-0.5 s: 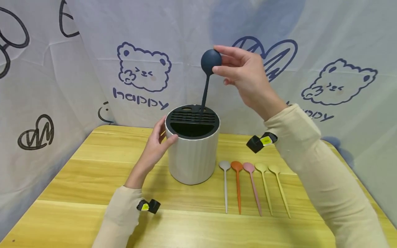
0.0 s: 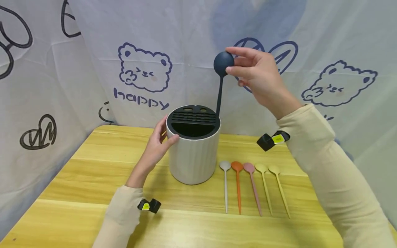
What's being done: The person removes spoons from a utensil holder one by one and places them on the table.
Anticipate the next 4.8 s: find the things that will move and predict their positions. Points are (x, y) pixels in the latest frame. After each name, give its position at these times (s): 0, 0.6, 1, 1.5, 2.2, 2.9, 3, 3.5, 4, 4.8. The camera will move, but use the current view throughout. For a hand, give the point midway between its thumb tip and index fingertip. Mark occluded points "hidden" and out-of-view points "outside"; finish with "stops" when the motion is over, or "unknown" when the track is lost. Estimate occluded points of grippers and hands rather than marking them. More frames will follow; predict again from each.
dark blue spoon: (221, 81) (238, 113) (234, 139) (233, 143) (243, 152) (278, 164) (281, 167) (292, 179) (296, 186) (294, 188)
right hand: (223, 64) (235, 96) (231, 120) (230, 135) (238, 135) (271, 142) (272, 145) (281, 158) (285, 167) (283, 168)

